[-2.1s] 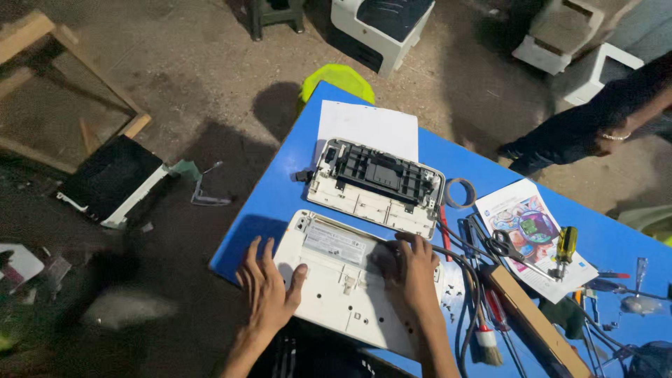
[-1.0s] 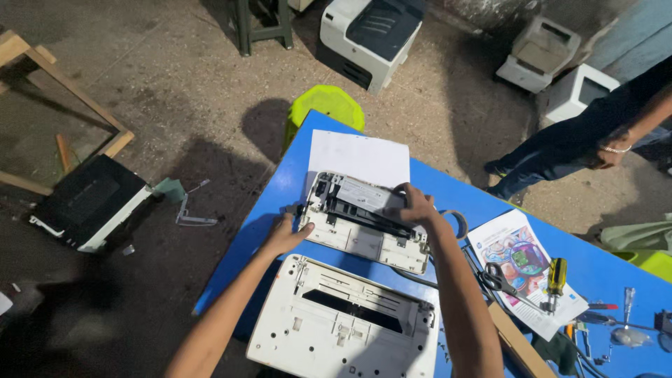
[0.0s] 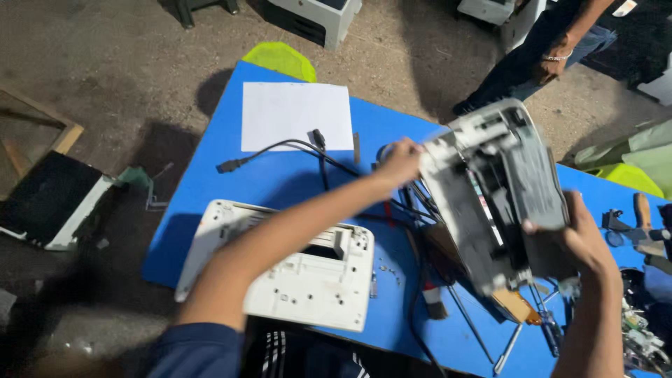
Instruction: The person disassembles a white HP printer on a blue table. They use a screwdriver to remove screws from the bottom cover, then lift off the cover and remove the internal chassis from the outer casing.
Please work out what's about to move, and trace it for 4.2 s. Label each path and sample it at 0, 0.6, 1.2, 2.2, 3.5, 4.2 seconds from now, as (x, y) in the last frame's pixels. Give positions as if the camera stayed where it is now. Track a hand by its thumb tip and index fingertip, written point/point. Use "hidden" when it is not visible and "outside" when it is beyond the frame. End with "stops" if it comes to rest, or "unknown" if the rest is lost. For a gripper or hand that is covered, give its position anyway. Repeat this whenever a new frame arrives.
white HP printer outer casing: (278, 268) (278, 268) (278, 262) (270, 278) (264, 269) (256, 269)
black internal printer chassis: hidden hidden hidden (273, 237) (252, 251) (241, 251)
white and black printer top cover: (494, 200) (519, 272) (484, 272) stops
small grey plastic flap with label: (536, 200) (547, 256) hidden hidden hidden hidden
left hand: (424, 149)/(420, 152) (508, 264)/(493, 248) (161, 242)/(166, 242) (178, 213)/(187, 206) (147, 278)/(142, 255) (158, 306)/(151, 271)
right hand: (527, 228)/(545, 192) (539, 279)/(541, 267) (376, 230)/(356, 234) (382, 261)/(377, 248) (230, 322)/(232, 291) (159, 301)/(178, 288)

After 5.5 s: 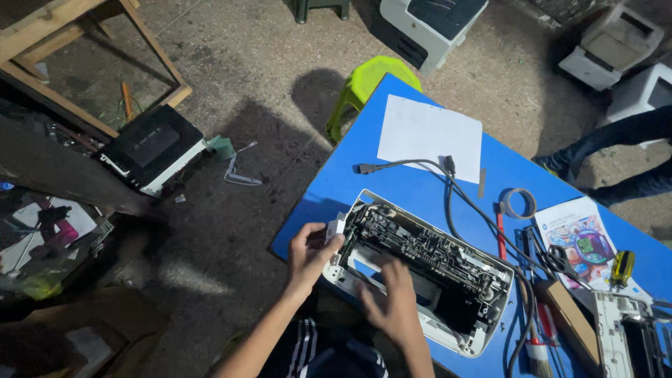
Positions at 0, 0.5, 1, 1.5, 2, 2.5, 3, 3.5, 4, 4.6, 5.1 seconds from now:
small clear-handled screwdriver: hidden hidden hidden hidden hidden hidden hidden hidden hidden (506, 316) (516, 337)
left hand: (338, 239)/(327, 228) (337, 236)/(326, 225) (350, 249)/(327, 237) (351, 258)/(355, 253) (356, 289)/(364, 277) (358, 298)/(361, 294) (354, 296)/(358, 295) (352, 294)/(354, 293) (351, 289)/(355, 288) (395, 315)/(408, 300) (405, 316)/(410, 309)
right hand: (360, 288)/(369, 265) (359, 297)/(366, 276) (382, 320)/(388, 311) (386, 330)/(390, 317) (381, 342)/(383, 327) (388, 307)/(389, 283) (386, 317)/(389, 289) (372, 309)/(375, 292) (376, 307)/(377, 294) (417, 332)/(425, 304) (497, 319)/(508, 307)

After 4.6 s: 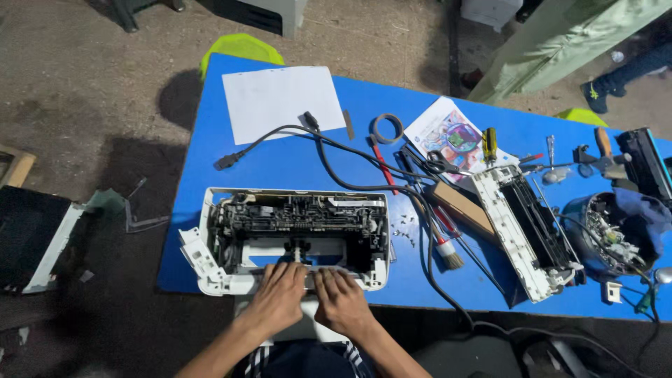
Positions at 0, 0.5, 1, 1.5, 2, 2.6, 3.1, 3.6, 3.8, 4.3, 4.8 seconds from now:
long white plastic trim strip: (284, 282) (300, 278) (299, 278) (297, 278) (296, 276) (299, 277) (297, 280) (296, 278) (292, 281) (288, 283) (297, 282)
small clear-handled screwdriver: (392, 248) (403, 262) (415, 278) (400, 264) hidden hidden hidden (398, 276) (398, 280) (399, 287) hidden
left hand: (297, 294)/(305, 275) (307, 291)/(309, 282) (306, 288)/(307, 283) (305, 287)/(308, 282) (306, 284)/(308, 280) (329, 296)/(316, 279) (349, 298)/(353, 281) (354, 290)/(359, 270) (355, 291)/(358, 271) (352, 299)/(355, 277) (363, 295)/(361, 267)
right hand: (323, 299)/(319, 271) (395, 252)/(400, 237) (428, 302)/(421, 272) (416, 282)/(406, 260) (401, 281)/(398, 271) (405, 257)/(405, 239) (404, 264)/(401, 250) (404, 288)/(405, 281) (395, 297)/(398, 289) (405, 290)/(405, 284) (391, 286)/(391, 290)

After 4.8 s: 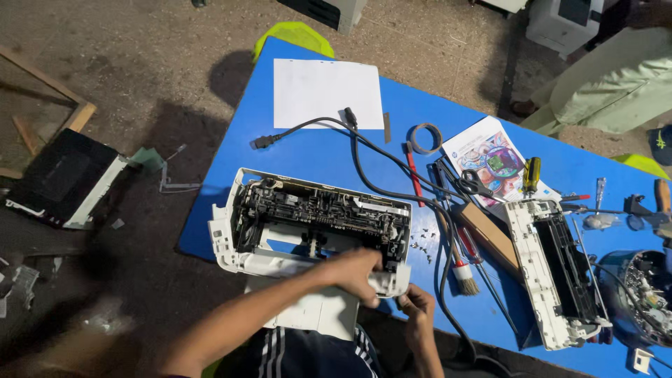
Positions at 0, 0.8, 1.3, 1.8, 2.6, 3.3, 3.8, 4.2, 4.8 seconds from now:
long white plastic trim strip: (307, 270) (322, 272) (364, 286) (460, 269) (465, 234) (451, 228) stops
small clear-handled screwdriver: hidden hidden hidden hidden (524, 285) (408, 251) stops
left hand: (369, 296)/(373, 267) (331, 274)/(325, 245) (237, 234)/(219, 218) (251, 223)/(221, 211) (249, 235)/(223, 217) (255, 227)/(229, 204) (242, 221)/(233, 196) (243, 226)/(237, 200) (245, 226)/(236, 200)
right hand: (400, 293)/(399, 297) (380, 269)/(386, 263) (424, 275)/(426, 276) (515, 313)/(492, 307) (501, 280)/(523, 300) (379, 255)/(410, 243) (371, 246)/(398, 232) (375, 252)/(396, 230) (376, 253)/(397, 233)

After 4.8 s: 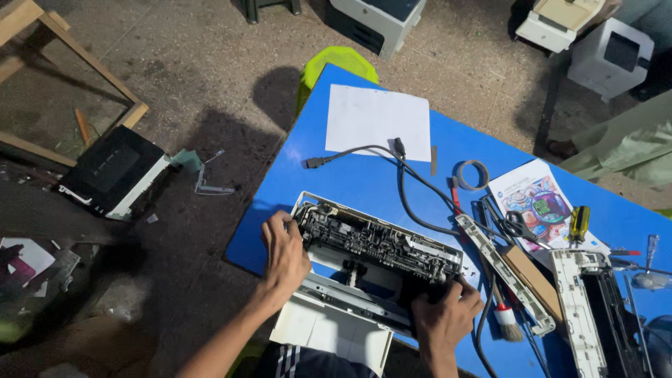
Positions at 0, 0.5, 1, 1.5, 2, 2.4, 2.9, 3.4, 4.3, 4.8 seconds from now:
white HP printer outer casing: (368, 271) (368, 272) (375, 276) (374, 274) (370, 277) (367, 274) (366, 281) (350, 286) (338, 287) (333, 297)
black internal printer chassis: (375, 252) (376, 251) (383, 257) (382, 255) (379, 257) (376, 257) (362, 265) (339, 286) (325, 288) (313, 309)
left hand: (298, 253)/(292, 226) (300, 241)/(293, 222) (305, 251)/(299, 230) (311, 249)/(304, 227) (305, 250)/(297, 224) (330, 246)/(313, 201) (309, 255)/(302, 260) (316, 341)/(314, 326) (272, 265)/(266, 247) (293, 222)/(319, 221)
right hand: (426, 295)/(450, 278) (425, 293)/(449, 280) (432, 304)/(454, 296) (432, 300)/(469, 281) (360, 272)/(368, 268) (382, 238)/(375, 238) (357, 238)/(360, 236) (310, 292)/(332, 267) (293, 314)/(320, 282) (288, 359)/(311, 320)

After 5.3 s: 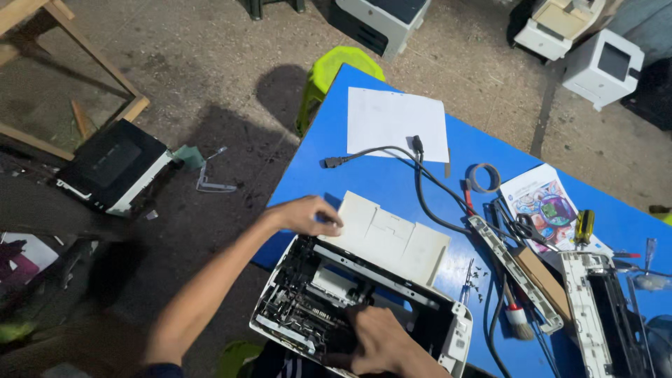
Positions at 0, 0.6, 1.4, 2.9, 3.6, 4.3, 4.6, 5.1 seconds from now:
white HP printer outer casing: (362, 299) (354, 307) (360, 295) (85, 253) (277, 220) (636, 351) outside outside
black internal printer chassis: (352, 313) (347, 318) (381, 299) (434, 296) (411, 278) (388, 260) stops
left hand: (341, 237)/(343, 228) (367, 264)/(361, 259) (274, 289)/(285, 272) (50, 360)/(21, 336) (156, 264)/(158, 240) (634, 276)/(597, 203) outside (382, 311)/(381, 301)
right hand: (350, 363)/(363, 332) (346, 369)/(363, 341) (376, 354)/(382, 283) (400, 310)/(417, 287) (436, 226)/(423, 213) outside/(627, 367) outside outside

